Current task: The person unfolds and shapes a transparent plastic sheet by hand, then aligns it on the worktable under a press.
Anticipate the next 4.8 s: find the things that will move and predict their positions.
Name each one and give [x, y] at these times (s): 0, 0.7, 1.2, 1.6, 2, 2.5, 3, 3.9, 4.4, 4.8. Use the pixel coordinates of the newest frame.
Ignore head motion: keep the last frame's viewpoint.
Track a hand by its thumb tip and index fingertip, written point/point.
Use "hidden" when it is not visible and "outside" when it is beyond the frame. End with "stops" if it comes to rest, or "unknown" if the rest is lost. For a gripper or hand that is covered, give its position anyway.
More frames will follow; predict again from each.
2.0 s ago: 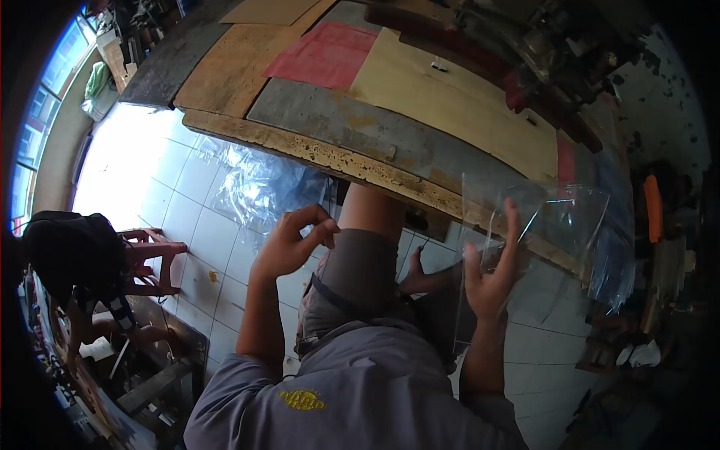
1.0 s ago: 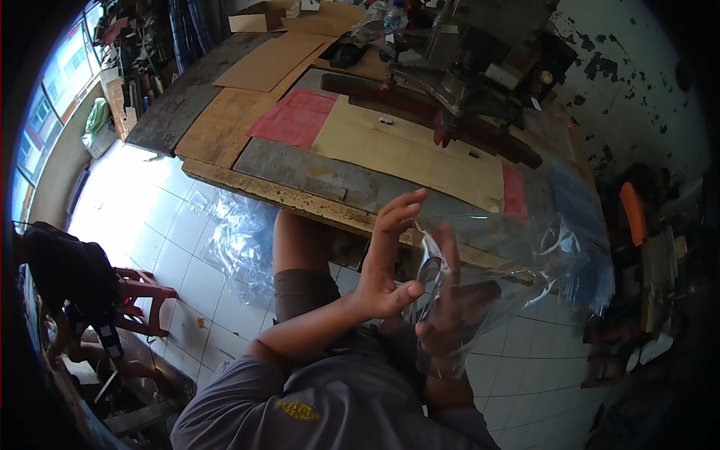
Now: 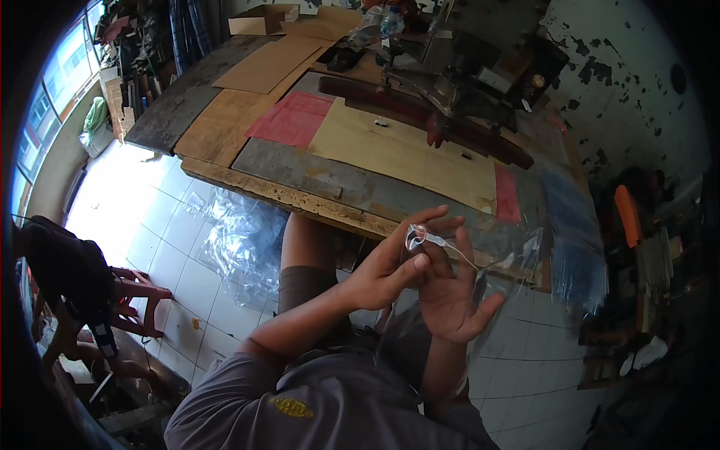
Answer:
transparent plastic bag: [461, 295] [472, 291] [477, 292] [469, 287] [470, 286] [453, 293] [395, 311] [449, 277] [454, 286] [456, 285]
left hand: [429, 260]/[442, 207] [464, 333]/[473, 239] [460, 310]/[461, 220] [459, 302]/[455, 203] [457, 296]/[453, 199] [431, 292]/[414, 193] [371, 284]/[351, 197] [425, 275]/[400, 176] [413, 230]/[417, 195] [414, 231]/[423, 204]
right hand: [511, 299]/[460, 229] [451, 304]/[441, 252] [450, 311]/[446, 267] [449, 309]/[434, 272] [451, 304]/[433, 274] [433, 285]/[420, 229] [389, 287]/[372, 228] [471, 275]/[458, 198] [474, 269]/[449, 206] [475, 267]/[443, 218]

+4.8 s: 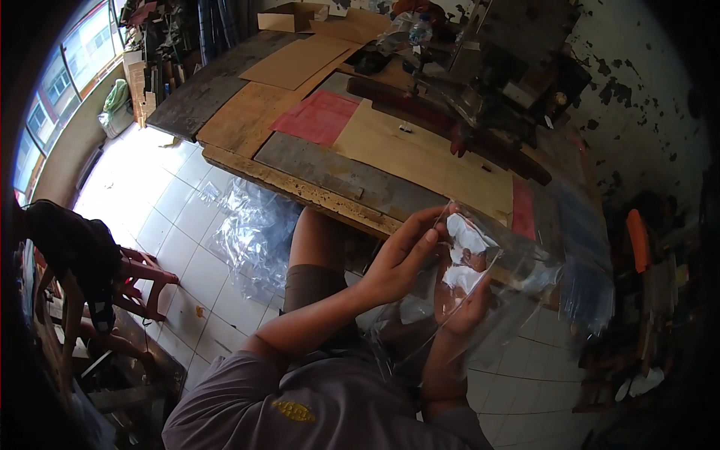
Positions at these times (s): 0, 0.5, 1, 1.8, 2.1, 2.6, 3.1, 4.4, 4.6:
transparent plastic bag: [470, 292] [465, 284] [459, 288] [454, 288] [453, 294] [452, 294] [439, 281] [393, 304] [385, 300]
left hand: [434, 236]/[445, 210] [439, 239]/[437, 187] [441, 274]/[447, 204] [413, 262]/[411, 216] [409, 259]/[412, 223] [410, 272]/[420, 229] [368, 251]/[387, 221] [400, 310]/[439, 235] [405, 308]/[439, 234]
right hand: [490, 276]/[463, 226] [491, 291]/[450, 231] [506, 301]/[466, 236] [417, 277]/[434, 227] [431, 287]/[440, 241] [398, 294]/[389, 248] [450, 283]/[507, 244] [375, 327]/[392, 277] [380, 319]/[405, 271]

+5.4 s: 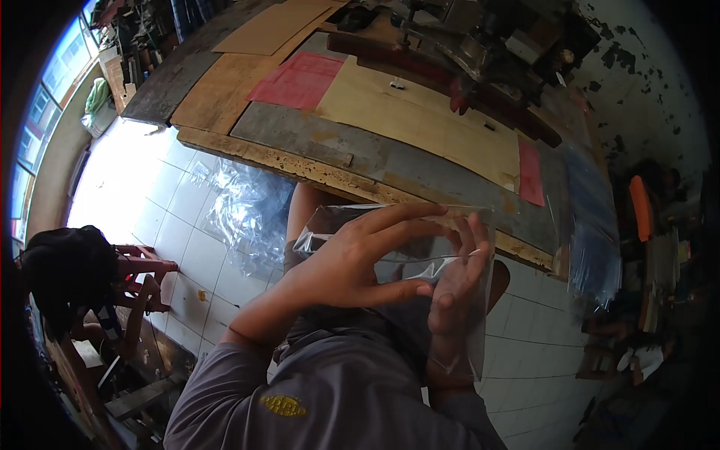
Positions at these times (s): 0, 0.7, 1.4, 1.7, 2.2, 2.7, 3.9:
transparent plastic bag: [405, 281] [428, 282] [418, 274] [421, 272] [464, 275] [481, 287] [464, 277]
left hand: [428, 295]/[444, 228] [429, 270]/[441, 243] [415, 260]/[418, 247] [431, 272]/[437, 253] [372, 246]/[384, 160] [404, 245]/[414, 174] [424, 215]/[425, 168]
right hand: [443, 304]/[492, 235] [520, 287]/[496, 234] [477, 304]/[503, 223] [456, 288]/[438, 207] [532, 276]/[493, 210] [512, 309]/[468, 204] [430, 284]/[452, 211]

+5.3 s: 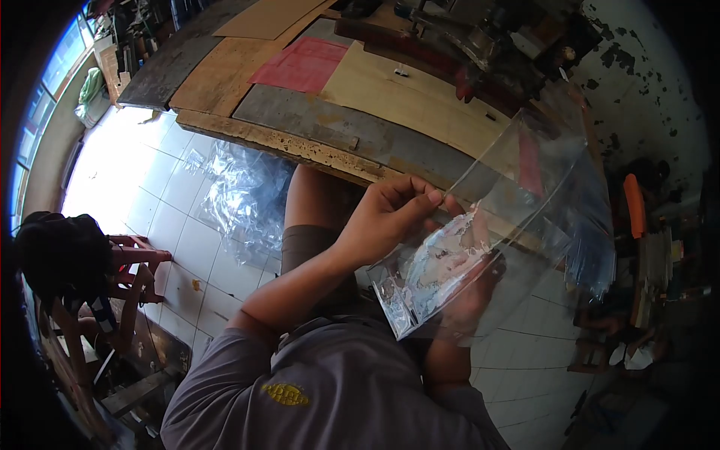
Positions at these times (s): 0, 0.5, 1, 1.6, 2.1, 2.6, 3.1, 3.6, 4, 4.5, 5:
transparent plastic bag: [489, 236] [481, 229] [475, 223] [470, 240] [477, 230] [459, 239] [494, 274] [430, 266] [430, 263] [466, 274] [457, 289]
left hand: [434, 193]/[438, 201] [430, 179]/[432, 190] [422, 191]/[417, 191] [432, 291]/[446, 234] [410, 289]/[423, 264] [373, 261]/[382, 240] [421, 302]/[419, 253] [459, 285]/[454, 257] [460, 253]/[456, 235] [371, 183]/[365, 181] [381, 258]/[402, 247]
right hand: [483, 262]/[466, 212] [439, 285]/[407, 256] [469, 290]/[431, 245] [421, 289]/[410, 248] [426, 224]/[426, 180] [542, 255]/[542, 217] [544, 331]/[553, 231] [479, 336]/[479, 257] [495, 321]/[493, 263] [556, 329]/[534, 311] [452, 327]/[433, 225]

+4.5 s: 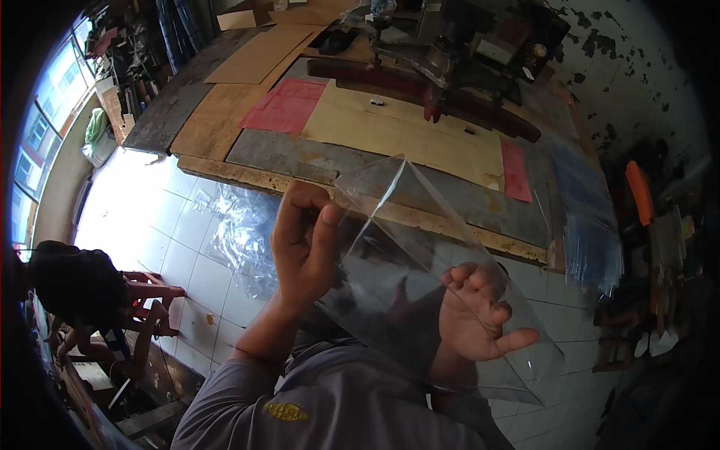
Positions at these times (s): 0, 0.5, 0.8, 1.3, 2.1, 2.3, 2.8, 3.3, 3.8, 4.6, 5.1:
transparent plastic bag: [422, 287] [415, 301] [408, 310] [403, 302] [397, 283] [397, 280] [401, 274] [402, 306] [411, 293] [446, 269] [456, 272]
left hand: [330, 212]/[327, 211] [333, 276]/[360, 266] [371, 247]/[384, 240] [345, 245]/[348, 241] [303, 223]/[308, 224] [297, 219]/[301, 221] [304, 214]/[308, 216] [360, 226]/[371, 234] [377, 278]/[409, 213] [314, 301]/[361, 193] [372, 328]/[390, 219]
right hand: [539, 335]/[496, 318] [415, 338]/[393, 245] [382, 352]/[374, 252] [400, 333]/[399, 258] [458, 309]/[474, 250] [470, 305]/[498, 248] [482, 298]/[531, 248] [380, 316]/[364, 252] [425, 331]/[426, 238] [570, 336]/[562, 236] [476, 348]/[454, 227]

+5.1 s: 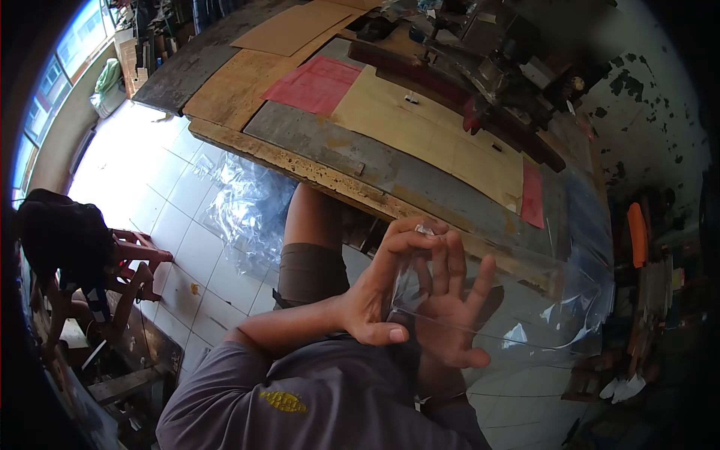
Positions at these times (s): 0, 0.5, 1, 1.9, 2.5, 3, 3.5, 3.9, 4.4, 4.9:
transparent plastic bag: [489, 298] [494, 300] [469, 302] [467, 302] [416, 298] [430, 308] [434, 301] [418, 302] [198, 271] [191, 248]
left hand: [401, 345]/[433, 234] [413, 300]/[435, 215] [438, 296]/[448, 257] [398, 250]/[407, 239] [447, 318]/[466, 247] [441, 337]/[481, 270] [438, 322]/[475, 268] [378, 301]/[407, 263] [100, 245]/[105, 209] [169, 222]/[169, 216]
right hand: [491, 371]/[490, 252] [457, 326]/[413, 278] [465, 317]/[444, 278] [474, 322]/[511, 273] [451, 339]/[461, 297] [466, 346]/[475, 294] [469, 338]/[470, 284] [414, 356]/[382, 301] [364, 320]/[357, 286] [459, 262]/[484, 238]

